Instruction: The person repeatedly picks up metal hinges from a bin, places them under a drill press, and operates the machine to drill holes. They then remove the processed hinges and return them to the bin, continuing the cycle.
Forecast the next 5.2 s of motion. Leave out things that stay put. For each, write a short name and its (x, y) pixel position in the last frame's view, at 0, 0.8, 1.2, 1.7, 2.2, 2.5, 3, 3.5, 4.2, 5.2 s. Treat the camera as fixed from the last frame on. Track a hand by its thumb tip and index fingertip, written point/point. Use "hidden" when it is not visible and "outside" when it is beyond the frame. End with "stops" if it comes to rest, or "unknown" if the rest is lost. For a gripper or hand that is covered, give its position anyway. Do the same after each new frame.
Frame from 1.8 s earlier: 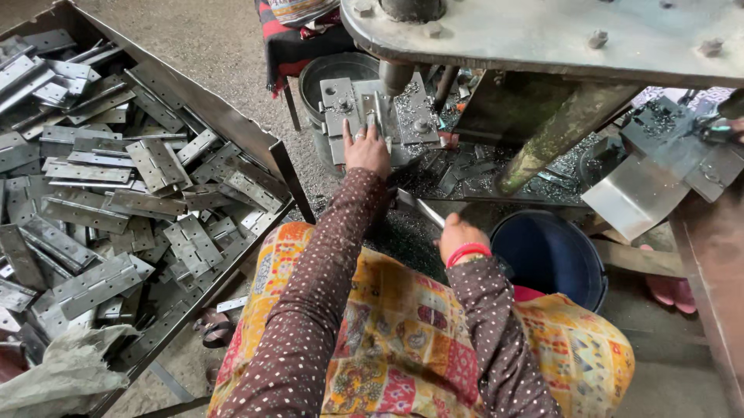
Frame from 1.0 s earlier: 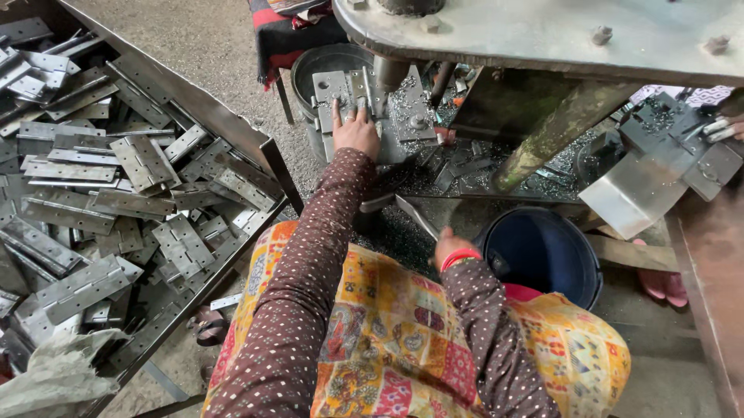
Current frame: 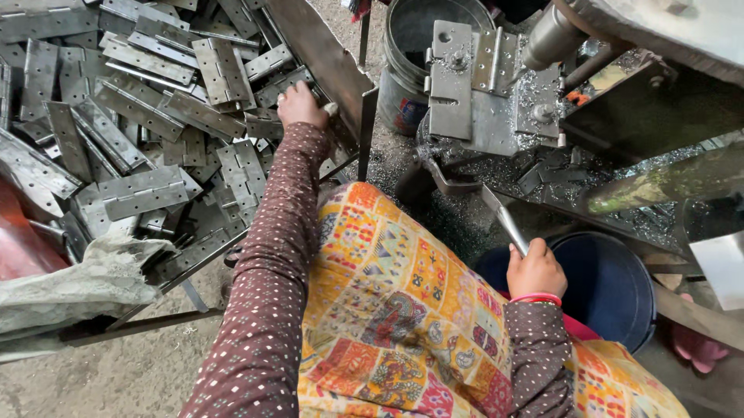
metal press lever handle: (505, 218) (500, 220) (498, 220) (497, 221) (495, 216) (496, 217) (487, 217) (485, 222) (481, 235) (505, 216)
tarnished steel hinge: (496, 62) (496, 62) (496, 62) (503, 51) (503, 51) (505, 52) (509, 38) (501, 30) hidden hidden
tarnished steel hinge: hidden (389, 144) (488, 116) (493, 105) (490, 108) (490, 107) (496, 96) (489, 88) (486, 84) (493, 82)
left hand: (322, 112)/(304, 90) (368, 157)/(376, 147) (491, 154)/(501, 136) (488, 144)/(487, 127) (494, 156)/(484, 142) (493, 153)/(485, 138) (492, 149)/(488, 132) (487, 127)/(485, 113) (488, 128)/(482, 127) (486, 138)/(486, 128)
right hand: (514, 246)/(535, 253) (504, 249)/(523, 252) (507, 253)/(526, 247) (498, 259)/(523, 251) (512, 244)/(521, 240) (496, 258)/(522, 245) (504, 244)/(502, 249) (509, 243)/(498, 262) (480, 275)/(505, 257) (512, 250)/(528, 247)

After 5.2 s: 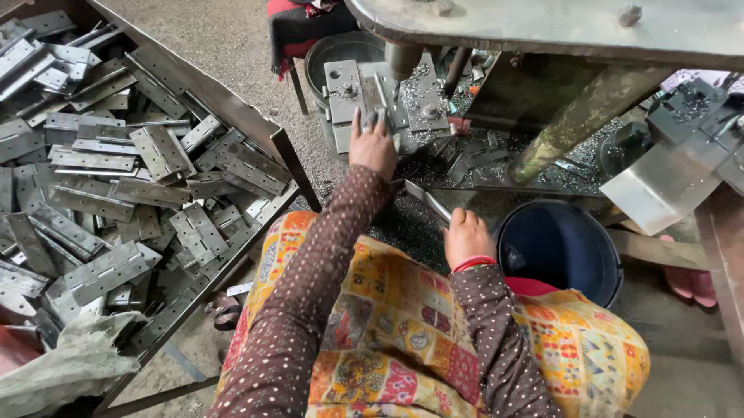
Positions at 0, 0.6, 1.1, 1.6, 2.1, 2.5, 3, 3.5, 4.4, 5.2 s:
metal press lever handle: (430, 203) (428, 204) (432, 206) (424, 212) (426, 204) (427, 215) (426, 214) (427, 223) (433, 208) (432, 208)
grey steel hinge: hidden (383, 109) (371, 133) (378, 113) (377, 110) (378, 107) (374, 81) (372, 79) (379, 80) (379, 80)
left hand: (388, 141)/(388, 133) (390, 122)/(389, 117) (370, 158)/(353, 129) (388, 141)/(379, 119) (385, 141)/(382, 128) (386, 139)/(384, 131) (385, 134)/(383, 122) (384, 112)/(383, 95) (252, 163)/(224, 150) (312, 175)/(320, 158)
right hand: (447, 232)/(458, 224) (444, 226)/(455, 220) (441, 226)/(455, 219) (445, 242)/(450, 235) (444, 230)/(459, 227) (442, 249)/(458, 232) (433, 262)/(454, 238) (440, 261)/(459, 239) (448, 234)/(463, 225) (443, 234)/(459, 228)

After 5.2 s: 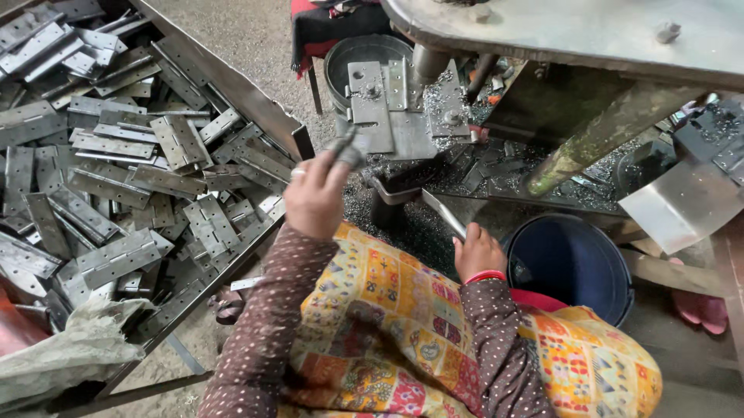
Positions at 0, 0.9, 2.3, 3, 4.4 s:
brownish steel hinge: (344, 149) (401, 119) (394, 109) (398, 102) (399, 88)
left hand: (335, 171)/(345, 156) (405, 156)/(402, 136) (401, 144)/(399, 139) (401, 140)/(400, 137) (402, 131)/(402, 130)
right hand: (455, 239)/(471, 235) (457, 242)/(467, 247) (438, 260)/(459, 237) (447, 254)/(463, 234) (458, 242)/(470, 220)

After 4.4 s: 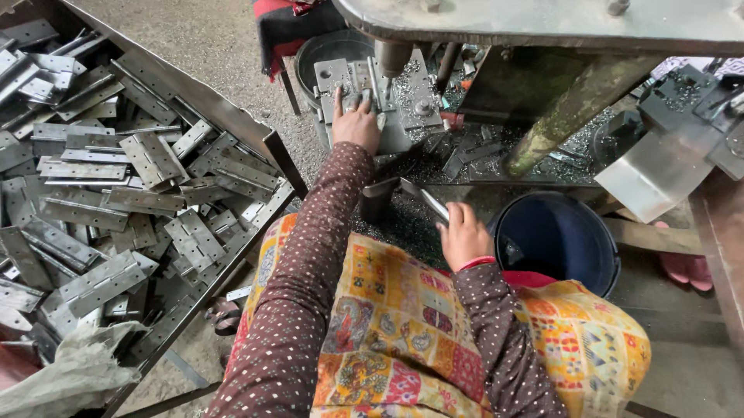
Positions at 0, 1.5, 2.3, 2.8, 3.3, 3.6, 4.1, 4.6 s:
metal press lever handle: (429, 201) (424, 201) (417, 209) (419, 211) (417, 202) (413, 195) (417, 205) (421, 215)
grey steel hinge: hidden (372, 127) (367, 118) (363, 98) (361, 81) (357, 91) (361, 86) (361, 74)
left hand: (372, 124)/(373, 123) (375, 162)/(367, 137) (371, 147)/(370, 126) (371, 134)/(370, 119) (371, 124)/(370, 117) (369, 130)/(369, 120) (368, 127)/(369, 120) (375, 119)/(371, 116)
right hand: (440, 230)/(449, 207) (433, 219)/(441, 202) (442, 234)/(449, 229) (431, 257)/(448, 226) (431, 250)/(449, 223) (430, 233)/(447, 211) (428, 248)/(446, 224) (430, 257)/(451, 234)

